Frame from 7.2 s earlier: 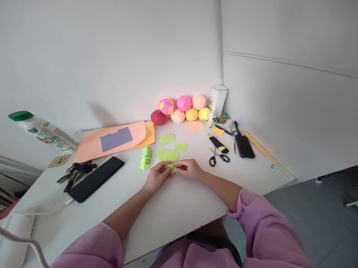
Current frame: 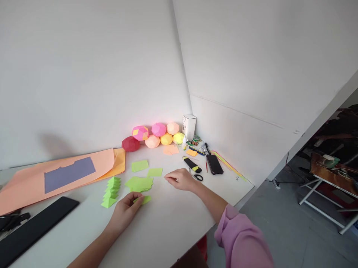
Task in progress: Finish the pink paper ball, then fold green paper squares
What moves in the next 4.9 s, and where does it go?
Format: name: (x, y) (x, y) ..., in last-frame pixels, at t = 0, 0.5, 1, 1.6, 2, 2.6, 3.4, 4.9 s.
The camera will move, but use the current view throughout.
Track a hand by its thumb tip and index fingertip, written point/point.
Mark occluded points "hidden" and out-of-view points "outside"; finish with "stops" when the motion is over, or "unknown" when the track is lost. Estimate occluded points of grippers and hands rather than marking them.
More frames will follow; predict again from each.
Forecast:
folded green paper piece: (144, 199) (149, 201) (149, 202) (151, 200) (151, 198) (151, 198) (150, 201) (151, 195)
left hand: (146, 196)/(143, 201) (148, 199)/(147, 201) (148, 202)/(147, 202) (149, 201)/(150, 203) (150, 200)/(151, 200) (150, 200)/(153, 199) (151, 201)/(151, 203) (149, 197)/(148, 201)
right hand: (168, 179)/(165, 182) (154, 197)/(153, 193) (151, 202)/(152, 201) (152, 201)/(155, 200) (152, 199)/(156, 197) (152, 199)/(155, 196) (152, 201)/(155, 202) (156, 195)/(157, 196)

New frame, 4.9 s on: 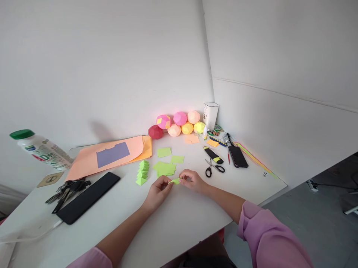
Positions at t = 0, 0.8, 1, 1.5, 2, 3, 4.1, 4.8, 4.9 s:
folded green paper piece: (175, 181) (173, 183) (173, 184) (175, 184) (176, 182) (178, 183) (179, 187) (177, 189) (177, 190)
left hand: (173, 182)/(172, 185) (172, 184)/(172, 183) (173, 186)/(174, 179) (173, 182)/(175, 179) (172, 179)/(174, 177) (176, 185)/(174, 181) (176, 185)/(175, 182) (175, 181)/(172, 188) (176, 182)/(172, 189)
right hand: (179, 181)/(180, 182) (180, 182)/(177, 184) (180, 182)/(177, 186) (181, 184)/(177, 188) (180, 182)/(179, 179) (178, 179)/(180, 182) (178, 182)/(179, 185) (178, 197)/(175, 190) (179, 191)/(175, 191)

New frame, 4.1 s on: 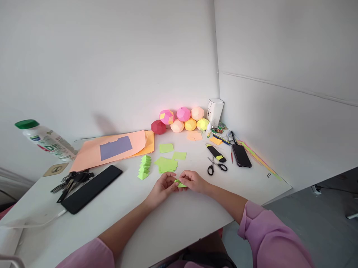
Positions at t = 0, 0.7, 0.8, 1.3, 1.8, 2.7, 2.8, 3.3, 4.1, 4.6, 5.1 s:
folded green paper piece: (181, 184) (178, 186) (178, 187) (176, 181) stops
left hand: (177, 182)/(176, 178) (177, 178)/(174, 184) (177, 178)/(173, 185) (178, 179)/(178, 180) (178, 181)/(181, 180) (179, 180)/(175, 186) (179, 180)/(176, 185) (179, 178)/(172, 184) (176, 177)/(177, 180) (178, 180)/(181, 176) (177, 179)/(180, 174)
right hand: (179, 179)/(180, 182) (179, 193)/(177, 186) (180, 188)/(176, 187) (178, 185)/(177, 187) stops

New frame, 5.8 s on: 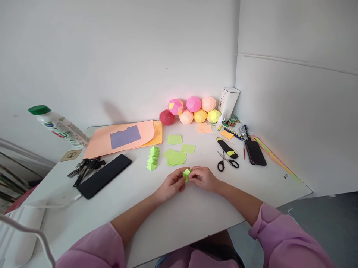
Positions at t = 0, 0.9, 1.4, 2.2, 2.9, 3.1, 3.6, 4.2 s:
left hand: (189, 176)/(191, 170) (189, 179)/(191, 169) (188, 177)/(190, 170) (187, 172)/(183, 175) (187, 173)/(188, 168) stops
right hand: (190, 179)/(190, 181) (189, 181)/(189, 171) (189, 182)/(188, 174) (191, 178)/(190, 180) (189, 179)/(187, 179) (189, 179)/(188, 180) (189, 178)/(189, 178) (189, 179)/(192, 170)

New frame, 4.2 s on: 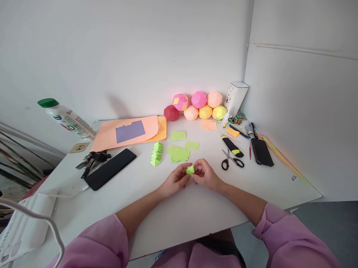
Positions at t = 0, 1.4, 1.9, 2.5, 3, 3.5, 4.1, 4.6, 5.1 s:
folded green paper piece: (190, 170) (188, 171) (190, 169) (163, 163) (153, 164) stops
green paper square: hidden hidden hidden hidden hidden (178, 155) (184, 158) (186, 159) (186, 165)
left hand: (191, 175)/(193, 166) (185, 165)/(190, 164) (187, 166)/(188, 170) (200, 198)/(204, 181) (198, 199)/(203, 183) (198, 200)/(204, 182) (191, 175)/(193, 181) (181, 159)/(190, 170) (186, 164)/(186, 166)
right hand: (192, 176)/(195, 168) (194, 173)/(189, 171) (195, 168)/(195, 171) (171, 162)/(172, 163) (164, 161)/(162, 162) (184, 159)/(184, 163) (189, 160)/(188, 163) (193, 163)/(193, 167) (189, 172)/(191, 171)

